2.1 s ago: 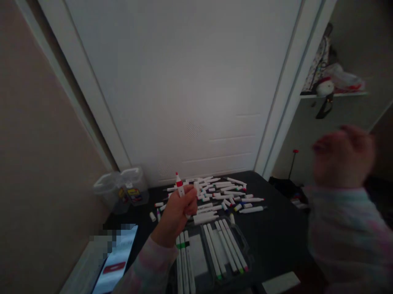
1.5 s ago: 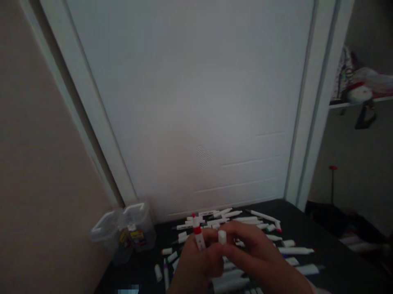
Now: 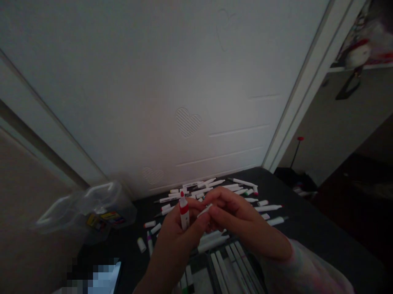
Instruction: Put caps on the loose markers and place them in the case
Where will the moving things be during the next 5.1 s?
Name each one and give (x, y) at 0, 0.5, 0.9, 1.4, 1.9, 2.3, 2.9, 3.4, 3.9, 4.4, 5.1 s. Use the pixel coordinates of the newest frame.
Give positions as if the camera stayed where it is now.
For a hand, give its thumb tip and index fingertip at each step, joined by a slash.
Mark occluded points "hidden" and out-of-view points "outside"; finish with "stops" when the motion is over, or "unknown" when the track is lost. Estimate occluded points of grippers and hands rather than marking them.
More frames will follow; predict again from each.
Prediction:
white marker with red band and tip: (185, 222) (167, 215) (175, 216) (179, 214) (192, 219) (190, 217) (189, 222) (182, 222) (195, 215) (192, 225) (204, 229)
white marker cap: (205, 211) (176, 194) (176, 191) (185, 194) (207, 200) (210, 205) (209, 200) (193, 202) (183, 186) (172, 194) (185, 201)
left hand: (210, 213)/(207, 214) (177, 194)/(183, 194) (174, 191)/(181, 194) (183, 195)/(194, 200) (203, 204)/(211, 205) (200, 203)/(207, 203) (201, 209)/(209, 216) (179, 200)/(197, 195) (173, 200)/(190, 195) (176, 210)/(184, 204) (191, 222)/(200, 212)
right hand: (210, 210)/(204, 207) (202, 220)/(202, 225) (189, 235)/(187, 232) (189, 235)/(186, 228) (209, 205)/(205, 196) (209, 203)/(207, 204) (207, 203)/(205, 204) (195, 228)/(189, 233) (203, 224)/(196, 239) (204, 227)/(195, 249) (207, 227)/(205, 253)

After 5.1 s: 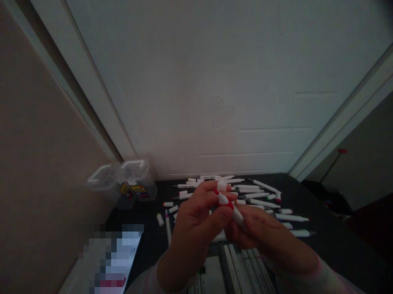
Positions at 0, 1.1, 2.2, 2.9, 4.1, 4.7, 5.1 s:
white marker with red band and tip: (237, 216) (214, 203) (229, 205) (240, 211) (258, 209) (253, 203) (243, 209)
white marker cap: (222, 186) (197, 170) (204, 178) (215, 184) (221, 192) (202, 183) (199, 182)
left hand: (228, 206)/(236, 199) (189, 182)/(200, 178) (203, 195)/(209, 189) (222, 208)/(228, 199) (221, 194)/(220, 179) (199, 179)/(202, 181) (194, 178)/(200, 177)
right hand: (240, 215)/(232, 239) (241, 222)/(219, 226) (254, 232)/(250, 214) (247, 226)/(238, 210) (245, 207)/(241, 200) (245, 205)/(234, 203) (234, 213)/(221, 211)

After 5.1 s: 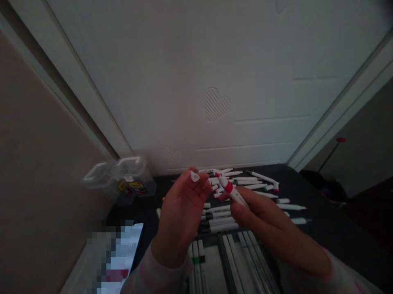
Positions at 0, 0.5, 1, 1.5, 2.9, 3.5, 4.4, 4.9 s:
white marker with red band and tip: (239, 200) (234, 202) (233, 202) (233, 202) (235, 200) (240, 203) (245, 210) (239, 209)
white marker cap: (194, 176) (195, 177) (195, 177) (197, 180) (206, 184) (213, 186) (217, 195) (213, 193)
left hand: (190, 172)/(195, 171) (189, 170)/(194, 172) (188, 171)/(191, 171) (193, 173)/(193, 173) (204, 181)/(203, 176) (206, 188)/(209, 175) (213, 199)/(213, 184) (199, 190)/(210, 183)
right hand: (230, 205)/(217, 204) (226, 205)/(220, 212) (226, 207)/(219, 211) (226, 206)/(217, 206) (227, 206)/(219, 201) (233, 209)/(219, 195) (234, 217)/(223, 216) (232, 211)/(223, 223)

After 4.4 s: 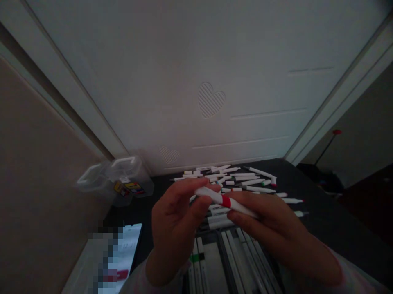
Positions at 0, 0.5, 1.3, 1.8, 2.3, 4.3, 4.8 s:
white marker with red band and tip: (239, 208) (234, 207) (230, 221) (227, 223) (225, 223) (256, 191) (265, 182)
white marker cap: (210, 194) (206, 192) (206, 221) (208, 222) (208, 222) (187, 181) hidden
left hand: (206, 198)/(206, 183) (192, 190)/(203, 182) (190, 191)/(231, 189) (201, 196)/(237, 197) (201, 192)/(238, 204) (191, 183)/(191, 179) (203, 195)/(203, 193)
right hand: (230, 215)/(219, 215) (227, 210)/(218, 221) (228, 226)/(219, 230) (226, 225)/(220, 236) (224, 228)/(225, 244) (249, 194)/(235, 192) (260, 184)/(251, 178)

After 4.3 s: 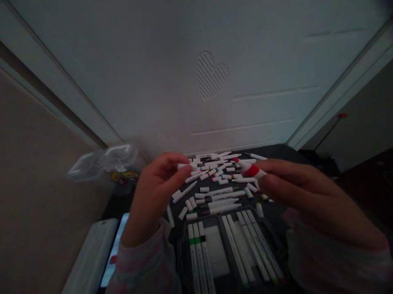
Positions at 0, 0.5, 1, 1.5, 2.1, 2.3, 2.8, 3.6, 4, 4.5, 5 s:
white marker with red band and tip: (264, 176) (276, 166) (278, 164) (286, 161) (277, 162) (267, 161) (228, 168) (203, 155) (203, 153) (214, 161) (199, 171)
white marker cap with red top: hidden hidden hidden hidden hidden hidden hidden hidden hidden (267, 192) (235, 165)
left hand: (191, 170)/(190, 165) (203, 182)/(203, 180) (204, 183)/(204, 182) (206, 179)/(205, 182) (206, 177)/(203, 180) (221, 179)/(222, 172) (229, 181)/(231, 183) (208, 165)/(207, 167) (206, 163)/(208, 166) (218, 172)/(217, 169) (218, 171)/(215, 164)
right hand: (256, 180)/(240, 178) (270, 168)/(259, 162) (274, 165)/(263, 159) (279, 159)/(266, 159) (272, 158)/(264, 162) (263, 157)/(253, 157) (254, 163)/(245, 159) (269, 181)/(266, 179) (262, 183)/(259, 180) (264, 178)/(261, 176) (242, 167)/(245, 159)

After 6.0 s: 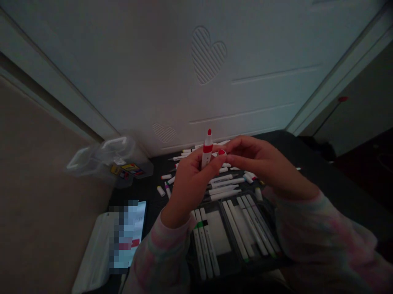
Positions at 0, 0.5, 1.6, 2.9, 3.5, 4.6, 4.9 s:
white marker with red band and tip: (206, 161) (214, 163) (221, 172) (220, 169) (224, 169) (204, 167) (204, 165)
white marker cap with red top: (222, 154) (249, 138) (274, 137) (266, 145) (253, 153) (186, 132) (177, 130)
left hand: (224, 157)/(224, 152) (223, 159)/(230, 165) (226, 179)/(233, 160) (225, 176)/(229, 158) (227, 177)/(232, 160) (200, 157)/(214, 156) (193, 153)/(205, 153)
right hand: (223, 160)/(224, 155) (248, 142)/(242, 124) (279, 124)/(267, 136) (273, 142)/(272, 138) (260, 150)/(255, 144) (236, 164)/(225, 165) (224, 192)/(218, 193)

